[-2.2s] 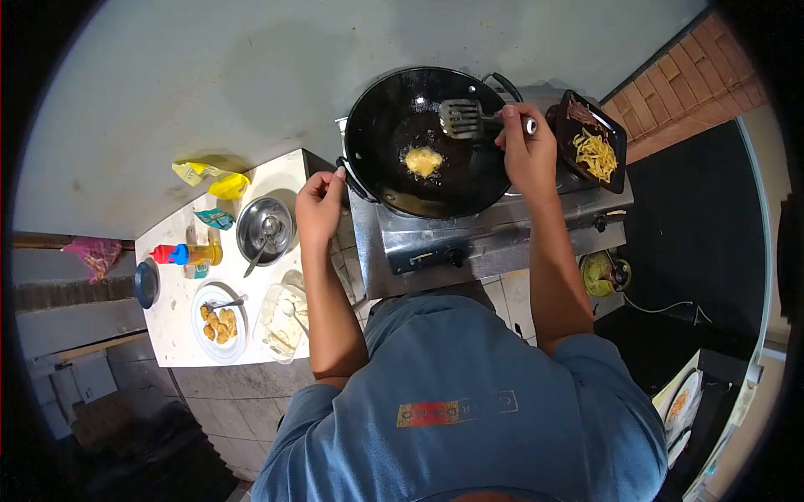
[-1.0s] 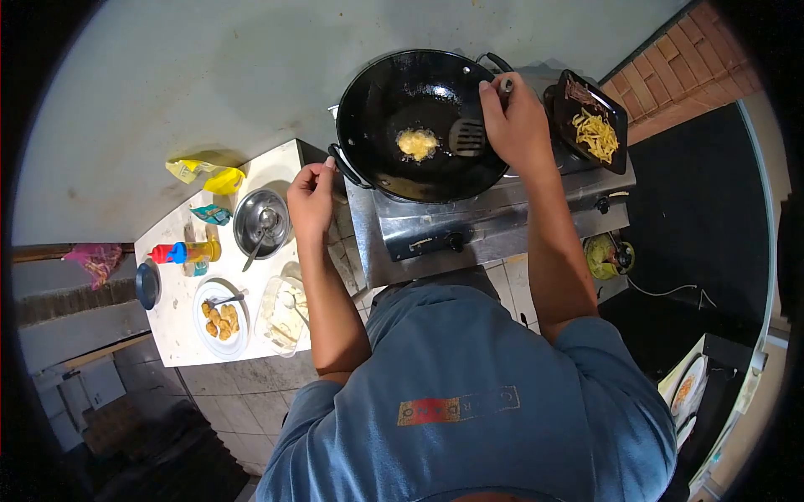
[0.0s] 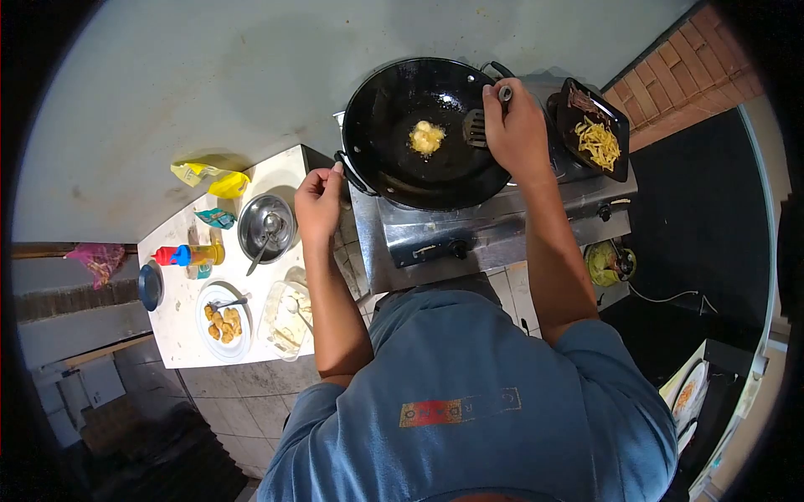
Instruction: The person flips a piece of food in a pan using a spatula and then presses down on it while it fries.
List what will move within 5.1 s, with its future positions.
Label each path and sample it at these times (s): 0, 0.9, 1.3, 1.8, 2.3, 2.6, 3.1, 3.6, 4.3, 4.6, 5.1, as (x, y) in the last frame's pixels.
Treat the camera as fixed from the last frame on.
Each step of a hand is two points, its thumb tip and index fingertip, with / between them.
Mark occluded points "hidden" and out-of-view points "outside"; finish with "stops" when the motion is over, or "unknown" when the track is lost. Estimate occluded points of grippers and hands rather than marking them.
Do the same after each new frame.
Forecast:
slotted metal spatula: (484, 119) (483, 127) (477, 131) (478, 130) (466, 124) (480, 119) (482, 122) (483, 123) (470, 101) (460, 105) (477, 110)
right hand: (487, 92)/(497, 93) (488, 111)/(495, 109) (482, 119)/(489, 119) (486, 114)/(492, 109) (473, 108)/(479, 102) (486, 100)/(493, 94) (488, 103)/(497, 98) (488, 99)/(497, 98) (486, 97)/(488, 94) (466, 99)/(470, 96) (480, 101)/(487, 96)

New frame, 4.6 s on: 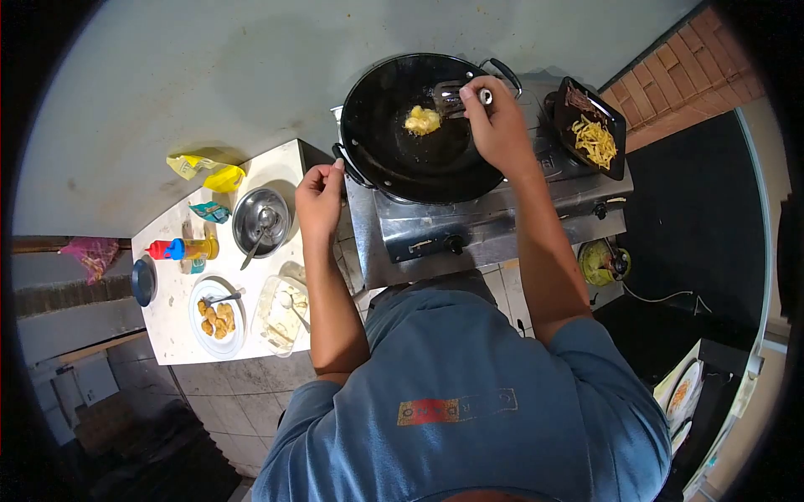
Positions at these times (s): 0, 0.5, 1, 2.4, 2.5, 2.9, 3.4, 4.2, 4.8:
slotted metal spatula: (460, 99) (477, 103) (479, 109) (482, 116) (478, 121) (482, 116) (476, 119) (490, 111) (489, 117)
right hand: (466, 92)/(470, 90) (480, 94)/(487, 90) (489, 99)/(494, 96) (491, 114)/(497, 113) (488, 115)/(494, 115) (489, 112)/(494, 112) (485, 114)/(492, 113) (501, 95)/(506, 97) (506, 94)/(508, 100)

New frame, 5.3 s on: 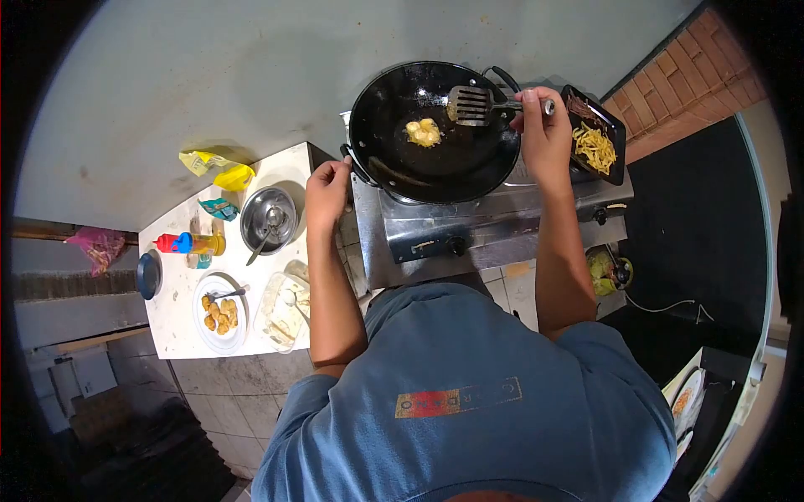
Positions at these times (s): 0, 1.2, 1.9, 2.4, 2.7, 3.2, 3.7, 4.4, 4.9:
slotted metal spatula: (494, 107) (433, 125) (430, 131) (454, 123) (476, 115) (471, 124) (482, 123) (471, 131) (457, 121)
golden battered food piece: (423, 132) (423, 132) (423, 132) (423, 132) (423, 132) (420, 127) (418, 138) (417, 143) (406, 133)
right hand: (527, 93)/(524, 97) (462, 122)/(458, 121) (450, 126)/(450, 125) (479, 111)/(477, 111) (498, 103)/(499, 105) (485, 99)/(492, 105) (499, 92)/(506, 101) (481, 99)/(492, 105) (490, 89)/(492, 100)

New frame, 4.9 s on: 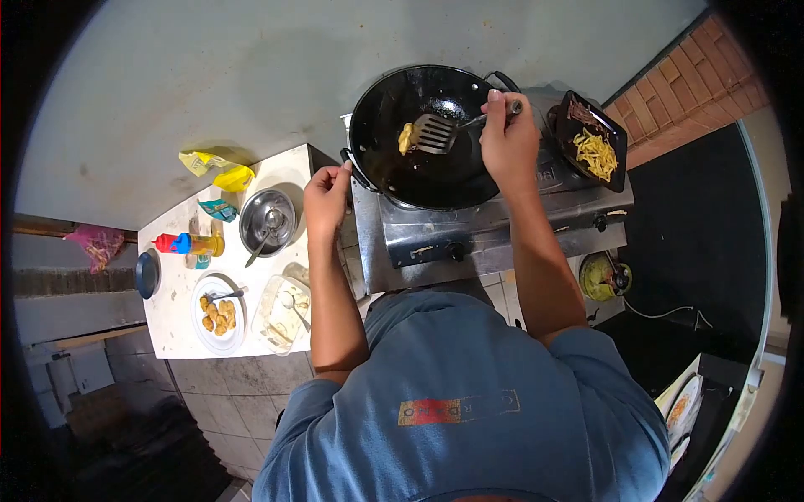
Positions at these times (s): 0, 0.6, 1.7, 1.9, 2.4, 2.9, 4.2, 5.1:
slotted metal spatula: (459, 127) (435, 103) (479, 124) (475, 125) (453, 129) (483, 122) (492, 122) (479, 118)
golden battered food piece: (407, 138) (398, 141) (423, 150) (423, 150) (430, 138) stops
right hand: (492, 96)/(494, 106) (460, 93)/(458, 92) (479, 105)/(493, 112) (490, 105)/(499, 111) (464, 122)/(472, 120) (497, 105)/(504, 109) (503, 111)/(512, 110) (494, 103)/(503, 107)

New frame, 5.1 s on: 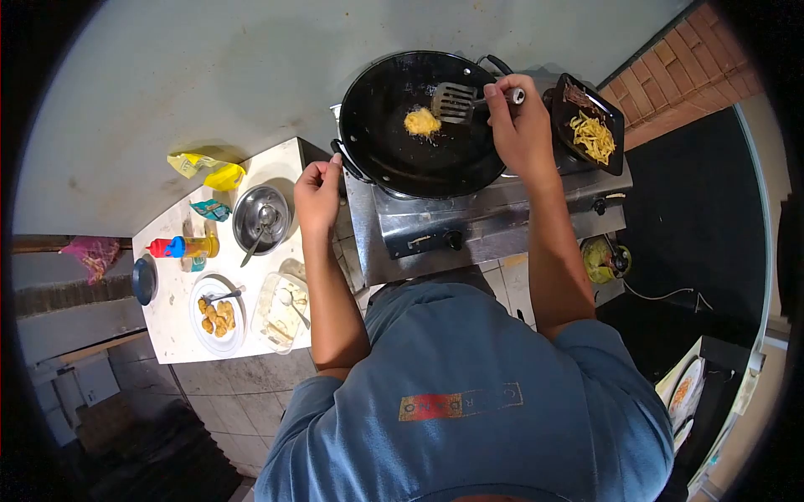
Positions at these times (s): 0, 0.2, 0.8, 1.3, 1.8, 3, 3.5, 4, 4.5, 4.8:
slotted metal spatula: (474, 103) (484, 119) (482, 111) (486, 117) (483, 121) (470, 117) (470, 100) (456, 124) (463, 114) (469, 108)
golden battered food piece: (422, 122) (422, 122) (422, 122) (422, 122) (422, 122) (419, 118) (420, 118) (413, 137) stops
right hand: (489, 88)/(498, 91) (488, 90)/(499, 91) (496, 89)/(504, 91) (496, 90)/(506, 94) (495, 98)/(504, 103) (479, 95)/(485, 98) (484, 96)/(483, 88) (463, 121)/(464, 112) (475, 104)/(477, 98) (478, 100)/(482, 94)

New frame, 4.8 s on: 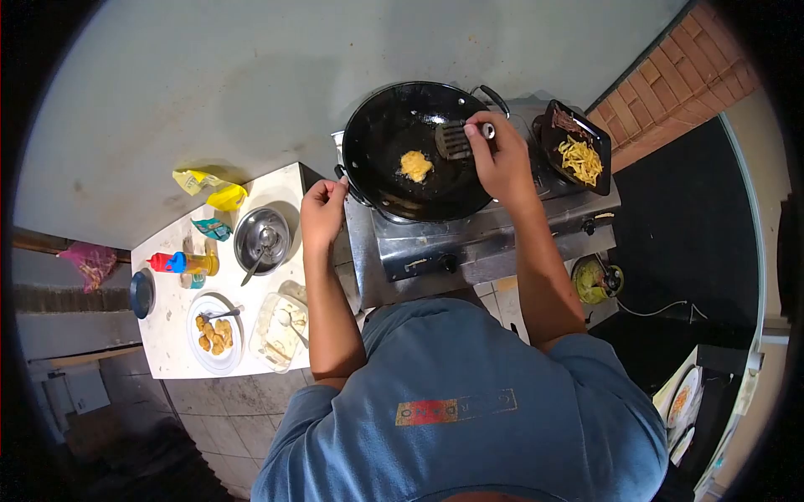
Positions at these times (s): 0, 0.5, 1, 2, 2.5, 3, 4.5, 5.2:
slotted metal spatula: (464, 137) (453, 150) (436, 122) (448, 139) (423, 146) (460, 124) (463, 121) (468, 129)
golden battered food piece: (415, 166) (405, 159) (384, 150) (410, 163) (417, 170) (426, 170) stops
right hand: (471, 129)/(475, 123) (473, 117)/(481, 119) (458, 111)/(459, 102) (445, 132)/(449, 129) (435, 144)/(437, 141) (485, 112)/(478, 112) (488, 110)/(487, 112) (486, 119)/(487, 119)

